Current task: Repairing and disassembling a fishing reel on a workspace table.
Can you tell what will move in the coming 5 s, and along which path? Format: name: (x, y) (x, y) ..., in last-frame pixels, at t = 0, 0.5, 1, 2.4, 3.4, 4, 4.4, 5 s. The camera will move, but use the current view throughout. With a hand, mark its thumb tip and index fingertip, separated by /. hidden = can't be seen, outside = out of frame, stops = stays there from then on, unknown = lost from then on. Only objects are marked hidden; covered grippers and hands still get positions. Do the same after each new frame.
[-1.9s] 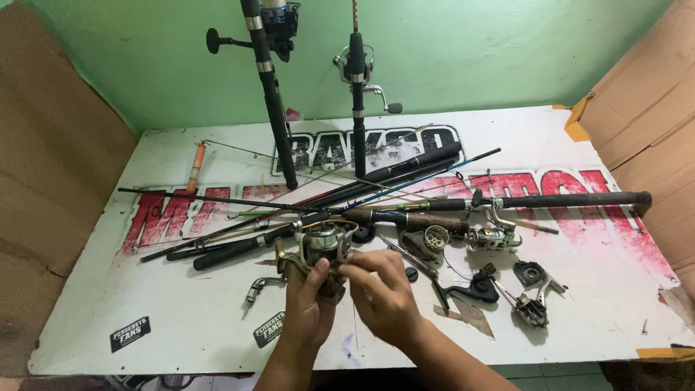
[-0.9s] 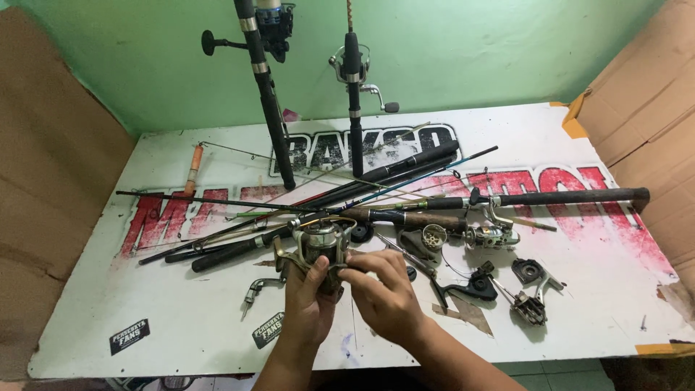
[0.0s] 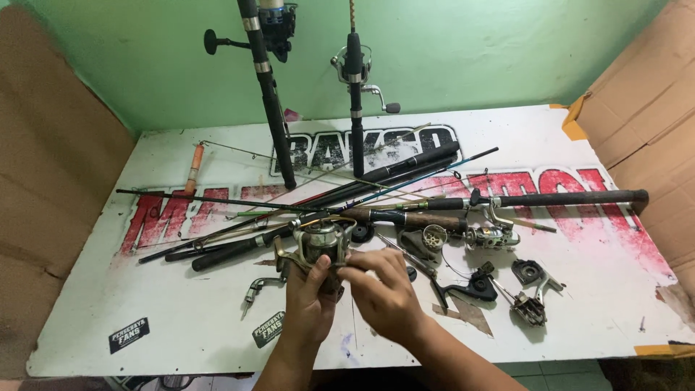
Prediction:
left hand: (323, 261)/(323, 249) (326, 263)/(319, 249) (312, 259)/(313, 246) (312, 257)/(322, 243) (313, 255)/(321, 236) (318, 263)/(322, 242) (317, 264)/(321, 244) (304, 263)/(309, 251)

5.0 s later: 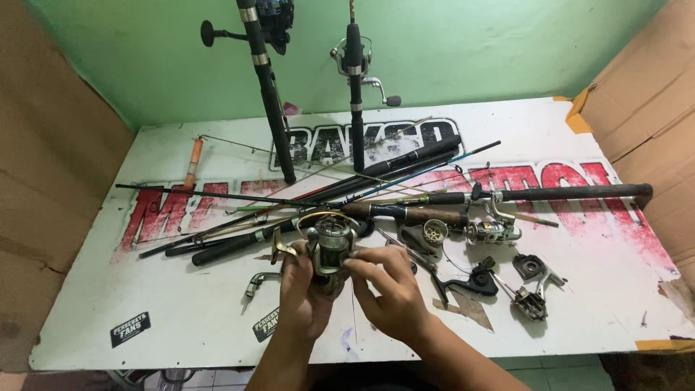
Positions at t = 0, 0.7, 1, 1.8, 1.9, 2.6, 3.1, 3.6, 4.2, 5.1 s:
silver and gold spinning reel: (328, 247) (336, 253) (336, 250) (334, 255) (333, 253) (330, 258) stops
left hand: (304, 259)/(309, 247) (318, 264)/(321, 240) (317, 260)/(321, 238) (318, 263)/(320, 241) (321, 266)/(322, 236) (297, 255)/(319, 238) (313, 259)/(319, 232) (315, 262)/(328, 234) (310, 260)/(327, 240) (316, 266)/(327, 233)

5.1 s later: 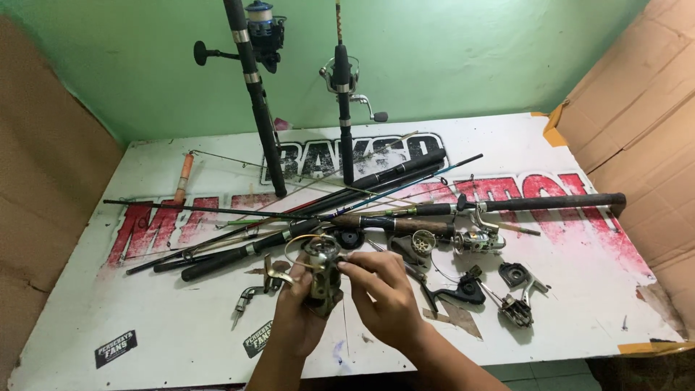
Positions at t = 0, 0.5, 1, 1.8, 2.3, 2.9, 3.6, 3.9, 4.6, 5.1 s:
left hand: (307, 274)/(318, 243) (307, 279)/(324, 256) (308, 281)/(322, 253) (308, 283)/(323, 256) (310, 283)/(322, 254) (304, 278)/(330, 249) (306, 275)/(330, 249) (305, 279)/(328, 251) (301, 273)/(327, 249) (297, 265)/(330, 255)
right hand: (351, 278)/(340, 268) (345, 288)/(339, 282) (347, 286)/(341, 284) (342, 291)/(339, 290) (343, 285)/(341, 285) (341, 288)/(338, 285) (342, 290)/(339, 286) (344, 283)/(338, 281) (347, 282)/(343, 278) (354, 278)/(338, 281)

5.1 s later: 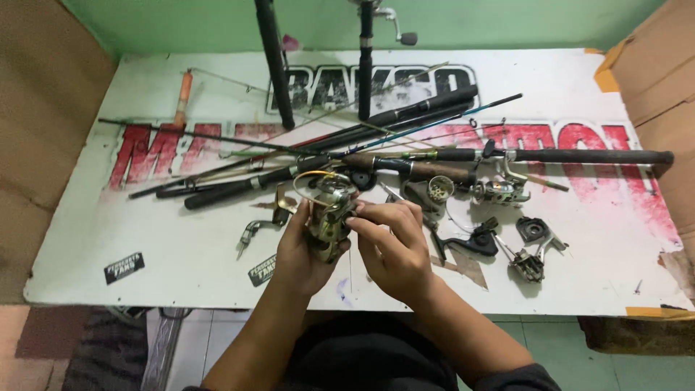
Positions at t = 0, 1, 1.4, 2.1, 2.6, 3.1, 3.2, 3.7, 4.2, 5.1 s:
silver and gold spinning reel: (329, 210) (327, 216) (326, 217) (327, 216) (327, 219) (322, 220) (319, 220) (321, 217) (328, 213) (331, 205)
small dark piece of sandpaper: (350, 217) (347, 219) (343, 230) (341, 232) (346, 223) (349, 216) (341, 224) (353, 208) (382, 201) hidden
left hand: (299, 200)/(335, 191) (303, 202)/(348, 194) (309, 202)/(355, 194) (307, 203)/(351, 192) (302, 211)/(334, 202) (297, 203)/(336, 195) (295, 202)/(345, 194) (297, 206)/(336, 199) (306, 217)/(318, 196) (322, 217)/(324, 193)
right hand: (363, 219)/(345, 221) (357, 225)/(344, 229) (356, 230)/(342, 237) (354, 231)/(343, 238) (357, 226)/(342, 229) (362, 223)/(348, 224) (356, 227)/(340, 231) (366, 213)/(353, 216) (391, 212)/(380, 206) (357, 222)/(346, 215)

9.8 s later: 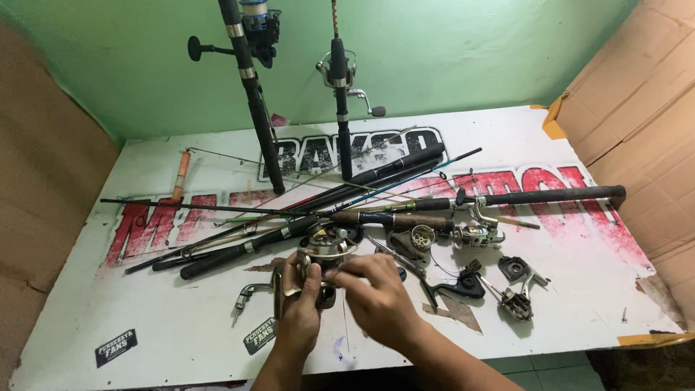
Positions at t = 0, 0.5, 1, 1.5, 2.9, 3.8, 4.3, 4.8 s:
silver and gold spinning reel: (319, 261) (321, 262) (327, 259) (327, 264) (324, 275) (311, 270) (316, 264) (317, 261)
small dark piece of sandpaper: hidden hidden hidden (336, 275) (346, 273) (362, 276) (373, 257) (367, 259)
left hand: (312, 269)/(315, 252) (315, 271)/(319, 258) (321, 268)/(325, 258) (312, 269)/(314, 256) (345, 291)/(317, 266) (300, 265)/(298, 245) (303, 262)/(314, 248) (319, 268)/(313, 251)
right hand: (343, 280)/(331, 277) (347, 274)/(335, 271) (349, 270)/(332, 270) (351, 279)/(332, 280) (366, 270)/(344, 275) (359, 278)/(354, 269) (368, 264)/(372, 257) (362, 265)/(366, 257)

